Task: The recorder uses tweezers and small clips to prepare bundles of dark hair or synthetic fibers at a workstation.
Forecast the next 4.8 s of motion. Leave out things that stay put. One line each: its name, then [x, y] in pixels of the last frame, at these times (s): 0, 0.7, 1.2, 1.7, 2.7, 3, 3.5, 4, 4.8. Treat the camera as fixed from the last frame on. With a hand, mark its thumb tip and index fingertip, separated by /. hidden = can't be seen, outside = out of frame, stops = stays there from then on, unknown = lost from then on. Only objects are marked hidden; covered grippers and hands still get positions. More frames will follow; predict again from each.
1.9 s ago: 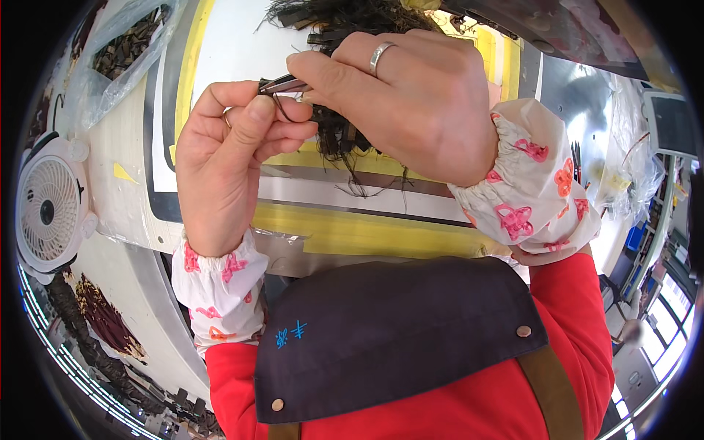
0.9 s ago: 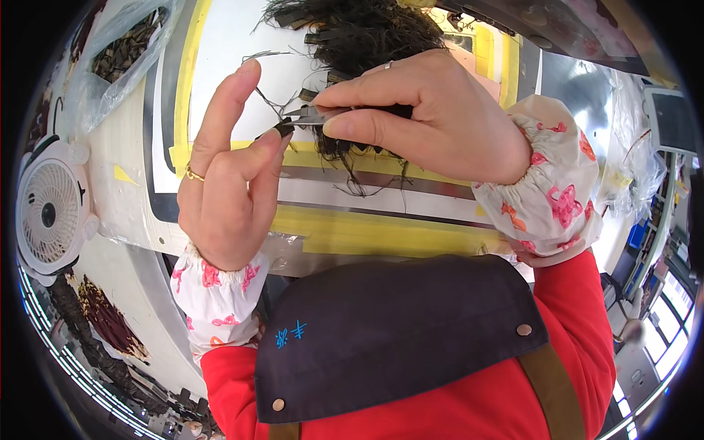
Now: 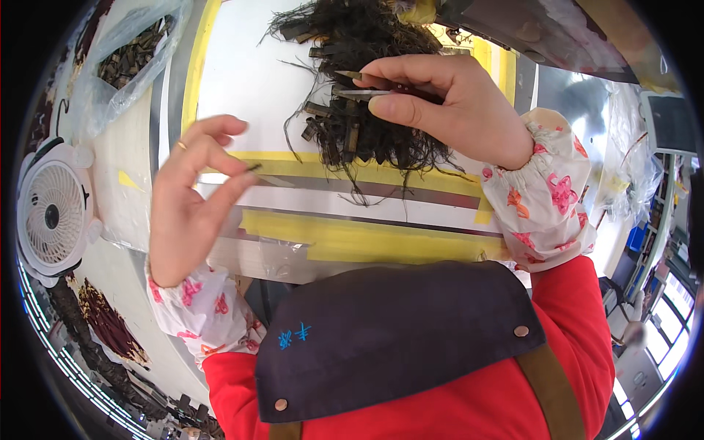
metal thread snips: [380, 88] [364, 104] [350, 104] [357, 132] [325, 133] [332, 144] [308, 98] [310, 101] [362, 49]
small dark tab with threads: hidden [313, 119] [292, 130] [256, 116] [264, 111] [253, 98] [263, 104] [267, 104] [280, 122]
left hand: [245, 166]/[232, 169] [309, 126]/[316, 109] [279, 140]/[278, 141] [245, 125]/[262, 121] [255, 117]/[261, 121] [231, 103]/[254, 103] [241, 106]/[264, 115] [244, 109]/[264, 116] [282, 133]/[276, 130]
right hand: [372, 107]/[365, 81] [353, 117]/[343, 88] [322, 128]/[334, 110] [353, 141]/[345, 130] [317, 144]/[338, 126] [317, 155]/[332, 134] [337, 114]/[343, 95] [336, 118]/[341, 94] [341, 68]/[350, 36]

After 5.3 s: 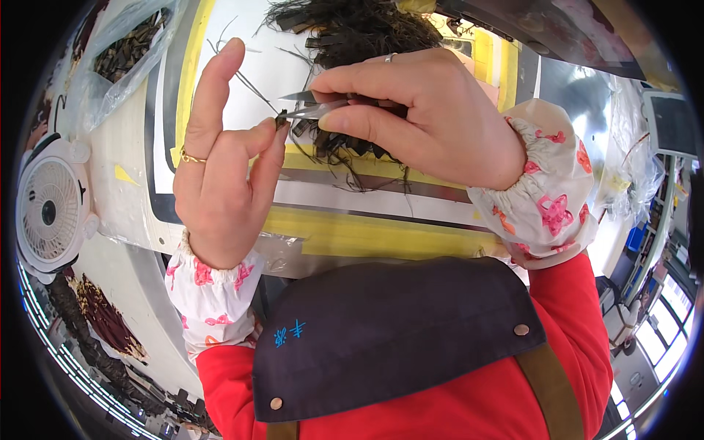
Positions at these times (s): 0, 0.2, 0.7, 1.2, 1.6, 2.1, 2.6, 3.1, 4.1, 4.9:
metal thread snips: [336, 103] [324, 112] [325, 131] [376, 93] [374, 117] [345, 111] [376, 107] [356, 135] [311, 96] [366, 101]
small dark tab with threads: [280, 119] [290, 129] [303, 144] hidden hidden hidden hidden hidden hidden hidden
small dark tab with threads: hidden hidden hidden [309, 105] [315, 102] [291, 127] [300, 150] [267, 103] [285, 101] [297, 132]
left hand: [268, 121]/[261, 131] [272, 131]/[260, 140] [289, 146]/[281, 152] [109, 92]/[105, 80] [303, 108]/[312, 91] [284, 139]/[283, 114] [291, 167]/[298, 135] [261, 108]/[268, 97] [272, 110]/[288, 96] [296, 138]/[284, 130]
right hand: [336, 116]/[332, 95] [339, 118]/[339, 110] [347, 140]/[345, 126] [354, 121]/[355, 88] [382, 124]/[357, 98] [325, 134]/[331, 114] [352, 116]/[352, 102] [330, 148]/[340, 137] [354, 114]/[320, 73] [369, 112]/[355, 81]

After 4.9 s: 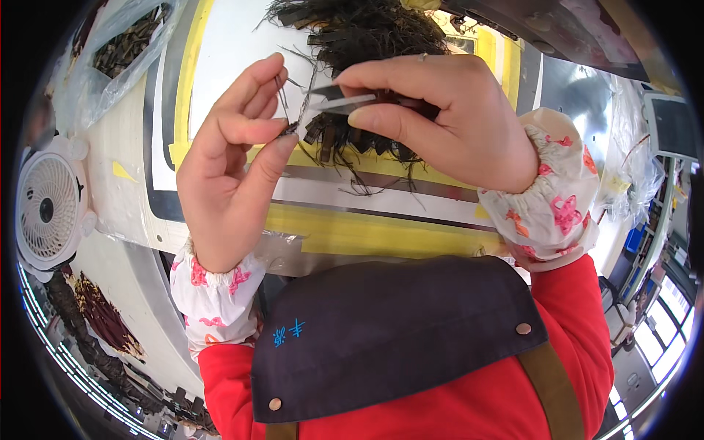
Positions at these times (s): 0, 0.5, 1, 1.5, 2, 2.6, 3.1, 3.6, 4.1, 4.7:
metal thread snips: [361, 98] [334, 134] [355, 102] [374, 74] [398, 76] [377, 88] [376, 74] [364, 129] [389, 95] [419, 125]
small dark tab with threads: [289, 129] [300, 153] [306, 167] hidden hidden hidden hidden hidden hidden hidden
small dark tab with threads: hidden hidden hidden hidden hidden [297, 160] [318, 162] [305, 167] [303, 184] [300, 152]
left hand: [290, 135]/[278, 127] [289, 147]/[276, 155] [291, 168]/[278, 170] [84, 86]/[79, 78] [340, 88]/[345, 73] [290, 174]/[311, 140] [308, 174]/[317, 143] [291, 175]/[291, 140] [302, 193]/[329, 173] [286, 164]/[290, 140]
right hand: [364, 109]/[351, 77] [352, 140]/[347, 136] [368, 76]/[345, 80] [354, 101]/[356, 62] [380, 86]/[381, 68] [342, 104]/[351, 94] [339, 110]/[320, 74] [333, 148]/[345, 137] [350, 119]/[362, 107] [387, 128]/[387, 113]

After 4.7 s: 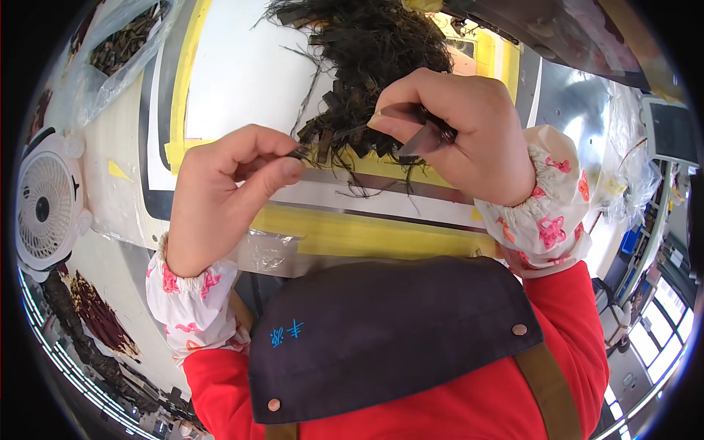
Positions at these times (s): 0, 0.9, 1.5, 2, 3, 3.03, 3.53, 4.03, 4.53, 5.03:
metal thread snips: [424, 128] [338, 79] [305, 93] [371, 104] [369, 24] [368, 40] [385, 110] [336, 97] [333, 119] [347, 101]
small dark tab with threads: [299, 153] [261, 95] [277, 98] [298, 122] [301, 177] [290, 163] hidden hidden hidden hidden
small dark tab with threads: hidden hidden hidden hidden hidden hidden [316, 130] [312, 125] [303, 124] [294, 124]
left hand: [285, 166]/[290, 141] [252, 106]/[268, 95] [266, 112]/[275, 102] [278, 126]/[277, 125] [274, 167]/[277, 159] [270, 169]/[274, 161] [274, 137]/[272, 125] [303, 142]/[300, 130] [298, 140]/[297, 124] [278, 132]/[278, 122]
right hand: [390, 130]/[391, 116] [353, 97]/[343, 46] [346, 119]/[355, 93] [370, 126]/[362, 94] [393, 56]/[367, 53] [399, 57]/[372, 52] [367, 131]/[376, 100] [326, 108]/[304, 78] [325, 127]/[322, 109] [336, 116]/[339, 96]

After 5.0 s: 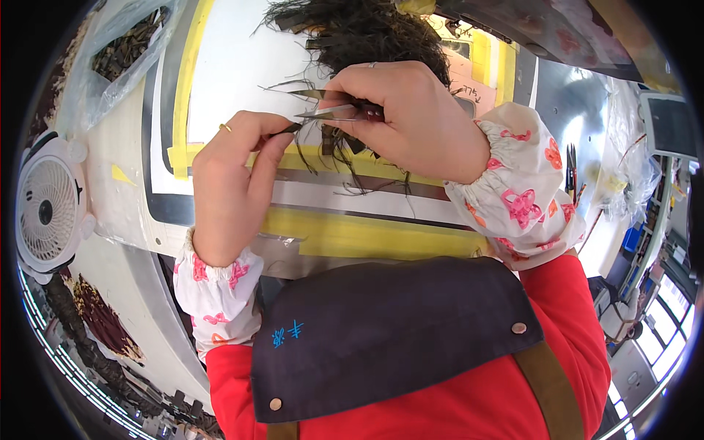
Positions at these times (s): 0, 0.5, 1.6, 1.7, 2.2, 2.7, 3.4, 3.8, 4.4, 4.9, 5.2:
metal thread snips: [343, 106] [342, 106] [328, 158] [325, 159] [325, 170] [322, 167] [332, 165] [332, 182] [331, 168] [355, 185] [377, 156]
small dark tab with threads: [292, 129] [297, 160] [294, 165] [295, 167] [299, 174] [296, 172] [293, 191] [298, 203] [304, 205] [284, 191] hidden
left hand: [277, 137]/[276, 127] [296, 173]/[292, 175] [294, 178]/[292, 181] [297, 179]/[294, 180] [299, 188]/[295, 182] [293, 191]/[292, 182] [288, 204]/[279, 191] [289, 219]/[277, 206] [292, 213]/[286, 204] [262, 192]/[262, 189] [128, 111]/[123, 100]
right hand: [333, 120]/[334, 101] [323, 122]/[323, 104] [336, 181]/[343, 147] [337, 180]/[345, 149] [339, 181]/[337, 165] [340, 183]/[331, 146] [362, 177]/[353, 146] [373, 191]/[357, 162] [367, 177]/[358, 157] [352, 214]/[351, 172] [371, 164]/[365, 128]

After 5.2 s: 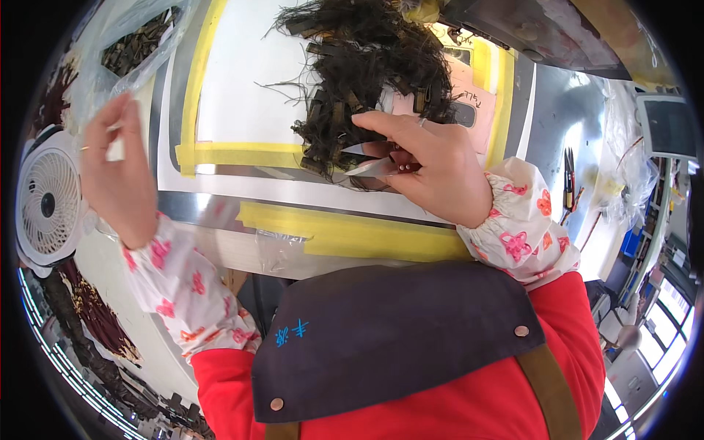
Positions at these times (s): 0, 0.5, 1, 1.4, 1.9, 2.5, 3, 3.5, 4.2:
metal thread snips: [380, 158] [404, 106] [365, 133] [338, 190] [359, 138] [363, 185] [346, 186] [344, 185] [334, 181]
small dark tab with threads: hidden [317, 178] [311, 207] [322, 207] [337, 207] [319, 199] stops
left hand: [132, 110]/[127, 99] [309, 183]/[304, 171] [302, 211]/[302, 179] [304, 205]/[302, 189] [326, 218]/[322, 191] [311, 219]/[314, 161] [311, 217]/[313, 157] [313, 218]/[317, 156] [311, 217]/[314, 145]
right hand: [373, 166]/[368, 131] [391, 115]/[385, 85] [359, 147]/[354, 135] [342, 184]/[337, 167] [338, 152]/[339, 135] [374, 198]/[359, 161] [360, 202]/[365, 176] [357, 203]/[359, 175] [376, 185]/[350, 159]

